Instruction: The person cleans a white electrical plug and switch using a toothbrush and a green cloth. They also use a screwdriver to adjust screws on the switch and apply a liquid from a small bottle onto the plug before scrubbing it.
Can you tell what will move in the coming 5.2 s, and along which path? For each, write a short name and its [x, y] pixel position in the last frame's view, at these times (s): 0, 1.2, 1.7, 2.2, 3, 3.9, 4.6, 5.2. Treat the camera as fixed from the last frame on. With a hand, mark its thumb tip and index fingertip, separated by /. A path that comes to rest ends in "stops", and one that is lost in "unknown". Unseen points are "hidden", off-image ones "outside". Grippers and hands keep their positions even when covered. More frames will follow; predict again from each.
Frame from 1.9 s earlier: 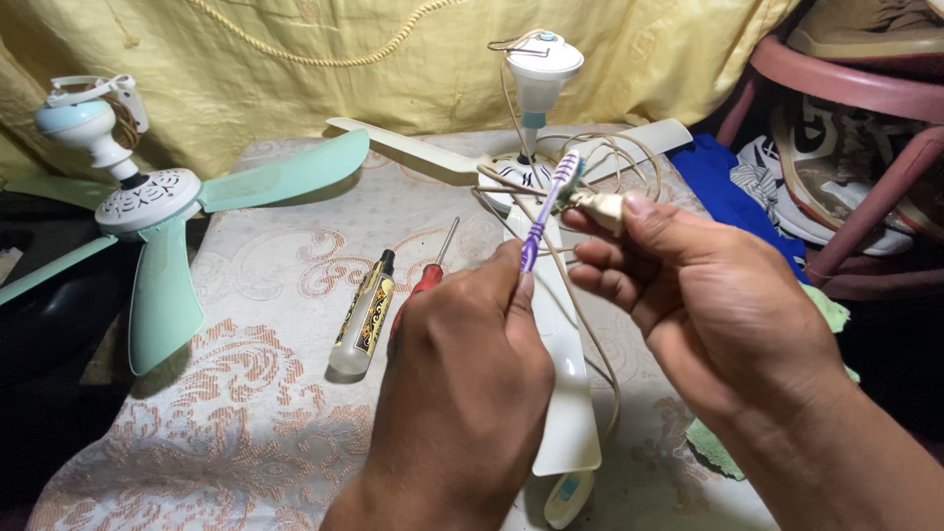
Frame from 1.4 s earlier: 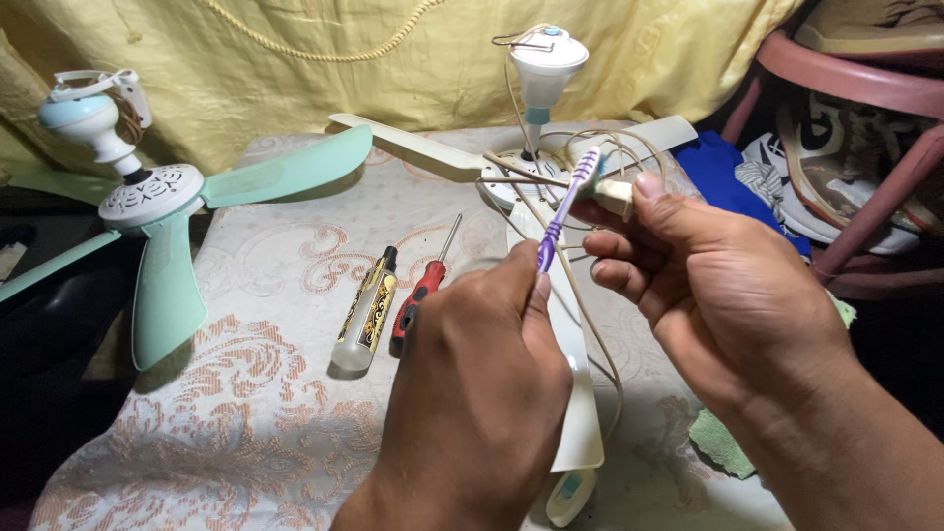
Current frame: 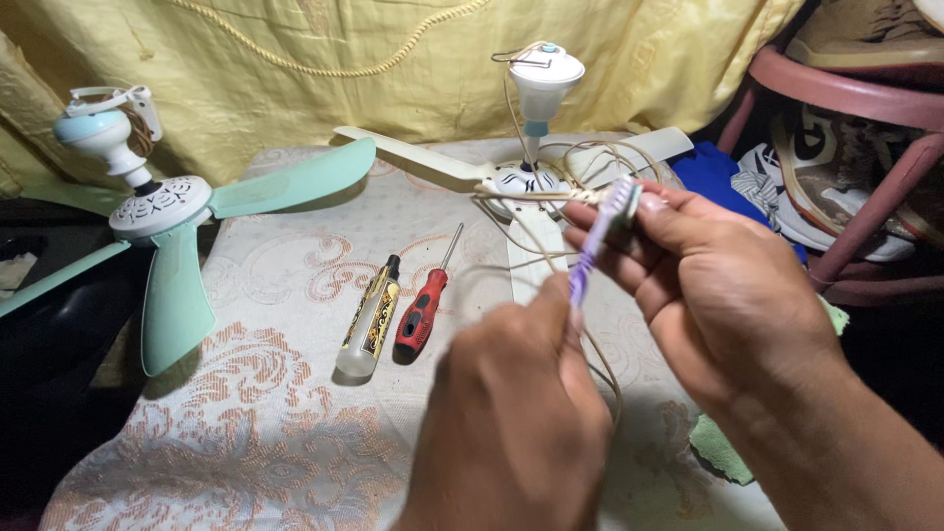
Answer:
purple and white toothbrush: [588, 257] [589, 275] [572, 269] [562, 310] [532, 279] [560, 268] [545, 252] [534, 248]
white electrical plug with cord: [612, 199] [618, 214] [613, 232] [619, 251] [602, 252] [599, 243] [602, 228] [626, 234]
left hand: [566, 329]/[563, 303] [567, 340]/[568, 316] [546, 341]/[545, 337] [542, 364]/[541, 332] [511, 335]/[509, 331] [542, 323]/[544, 322] [529, 306]/[532, 299] [517, 299]/[523, 288]
right hand: [672, 201]/[635, 205] [665, 219]/[634, 218] [641, 225]/[624, 216] [656, 243]/[624, 263] [634, 232]/[615, 252] [628, 216]/[586, 266] [645, 212]/[603, 262] [641, 220]/[634, 262]

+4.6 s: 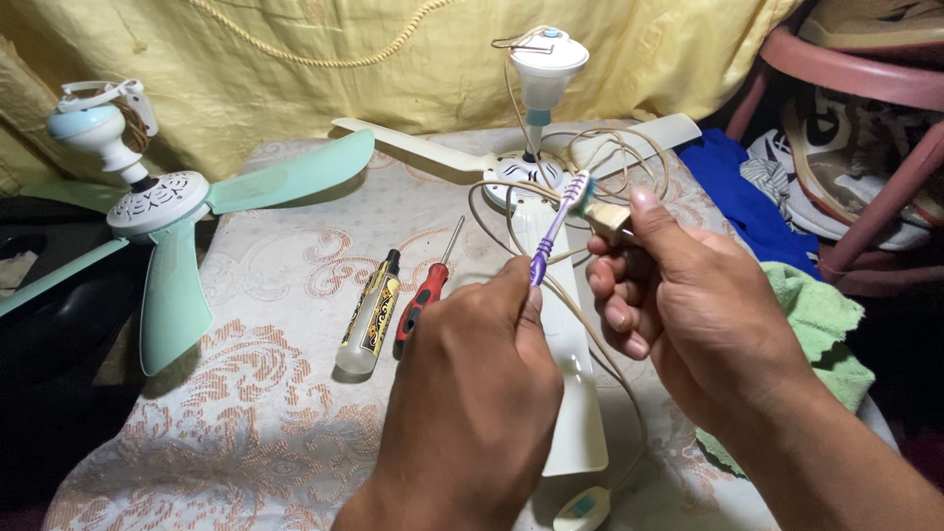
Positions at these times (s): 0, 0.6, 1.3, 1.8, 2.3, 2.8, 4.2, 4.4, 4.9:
purple and white toothbrush: [546, 245] [534, 241] [563, 234] [537, 257] [566, 235] [541, 269] [427, 373] stops
white electrical plug with cord: [606, 218] [632, 225] [627, 222] [632, 208] [620, 228] [625, 219] [558, 298] [543, 302] [534, 281]
green cloth: [804, 327] [804, 327] [804, 327] [804, 327] [804, 327] [804, 327] [804, 327] [804, 327] [760, 365]
left hand: [530, 301]/[534, 294] [517, 295]/[524, 283] [531, 302]/[539, 248] [494, 324]/[511, 272] [517, 296]/[541, 245] [497, 333]/[512, 288] [506, 298]/[510, 333] [542, 293]/[550, 294] [547, 279]/[527, 273]
right hand: [652, 201]/[608, 254] [648, 209]/[640, 254] [625, 213]/[645, 249] [625, 216]/[676, 228] [612, 232]/[651, 250] [670, 212]/[634, 246] [584, 288]/[557, 323] [565, 300]/[540, 328] [734, 332]/[779, 294]

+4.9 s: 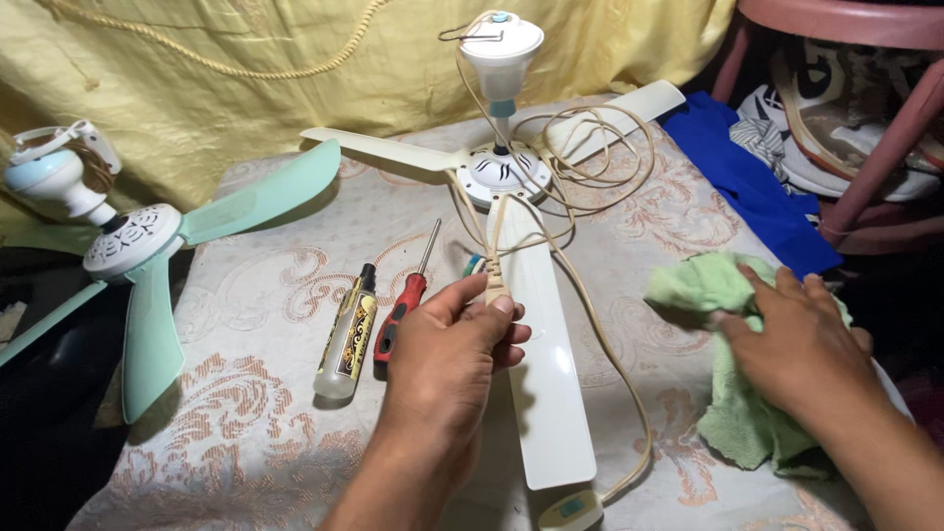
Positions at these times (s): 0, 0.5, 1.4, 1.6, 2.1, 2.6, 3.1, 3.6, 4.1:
green cloth: [745, 354] [524, 250] [468, 288] [471, 274] [464, 260] [408, 253] [466, 233] [421, 238] [483, 250]
left hand: [506, 292]/[492, 284] [517, 310]/[527, 277] [505, 320]/[494, 345] [503, 305]/[510, 312] [474, 289]/[492, 253] [457, 301]/[492, 287] [484, 285]/[516, 297] [520, 276]/[503, 302] [486, 267]/[513, 331]
right hand: [724, 316]/[769, 272] [571, 284]/[547, 273] [520, 245]/[501, 280] [525, 225]/[515, 281] [522, 251]/[492, 259] [500, 237]/[463, 249] [531, 208]/[507, 230] [497, 226]/[471, 236] [532, 211]/[508, 221]

